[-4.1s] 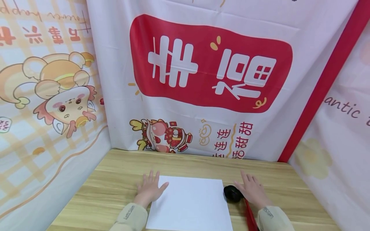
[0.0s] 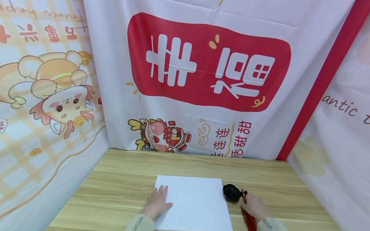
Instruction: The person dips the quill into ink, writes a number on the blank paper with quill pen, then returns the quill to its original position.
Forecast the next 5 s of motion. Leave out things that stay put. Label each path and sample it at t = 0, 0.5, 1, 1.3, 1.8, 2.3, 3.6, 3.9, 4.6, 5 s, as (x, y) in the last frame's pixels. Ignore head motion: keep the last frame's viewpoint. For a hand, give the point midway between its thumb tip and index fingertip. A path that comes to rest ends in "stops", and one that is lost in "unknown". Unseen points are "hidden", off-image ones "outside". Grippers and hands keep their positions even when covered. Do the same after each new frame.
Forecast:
red feather quill pen: (249, 215) (249, 214) (248, 210) (246, 207) (242, 203) (240, 200) (254, 175) (255, 177) (253, 179) (251, 181)
right hand: (241, 204) (242, 204) (242, 200) (240, 195) (241, 182) (237, 184) (236, 182) (235, 180) (235, 181) (233, 185)

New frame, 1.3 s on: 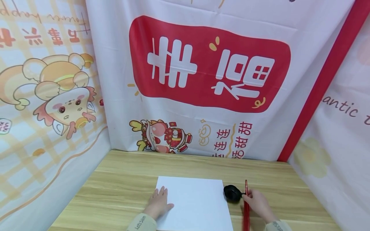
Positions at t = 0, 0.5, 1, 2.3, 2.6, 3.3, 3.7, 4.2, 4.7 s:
red feather quill pen: (246, 208) (242, 204) (241, 201) (254, 176) (256, 177) (253, 180) (252, 182) (249, 184) (249, 185)
right hand: (241, 196) (241, 182) (237, 185) (237, 183) (236, 181) (236, 182) (234, 185) (234, 189) (235, 191)

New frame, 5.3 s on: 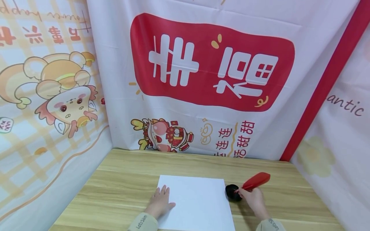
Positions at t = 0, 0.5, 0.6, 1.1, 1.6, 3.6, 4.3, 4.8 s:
red feather quill pen: (252, 183) (245, 175) (244, 173) (235, 169) (227, 167) (211, 171) (208, 172) (208, 173)
right hand: (237, 188) (232, 180) (230, 178) (222, 174) (214, 173) (200, 176) stops

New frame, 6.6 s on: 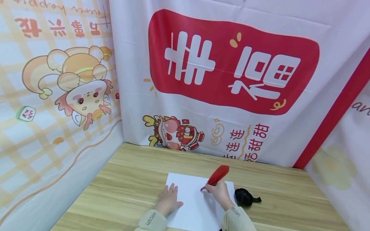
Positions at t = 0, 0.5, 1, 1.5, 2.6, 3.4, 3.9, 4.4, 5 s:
red feather quill pen: (215, 178) (215, 179) (214, 181) (214, 183) (217, 190) (220, 195) (224, 197) (227, 199) (233, 200)
right hand: (204, 183) (204, 185) (203, 188) (203, 190) (205, 198) (208, 204) (211, 206) (216, 207) (220, 211)

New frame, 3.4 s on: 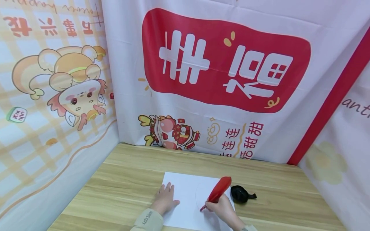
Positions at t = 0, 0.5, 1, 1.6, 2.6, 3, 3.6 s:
red feather quill pen: (216, 192) (220, 195) (223, 196) (229, 197) (235, 195) (237, 193) (237, 189)
right hand: (204, 202) (207, 204) (212, 205) (216, 208) (224, 206) (226, 204) (226, 199)

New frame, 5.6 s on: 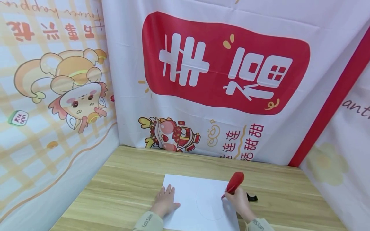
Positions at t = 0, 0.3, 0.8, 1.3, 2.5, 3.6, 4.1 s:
red feather quill pen: (233, 184) (232, 184) (229, 183) (227, 182) (217, 183) (213, 187) (211, 189)
right hand: (224, 192) (222, 192) (221, 190) (217, 189) (208, 190) (203, 193) (200, 196)

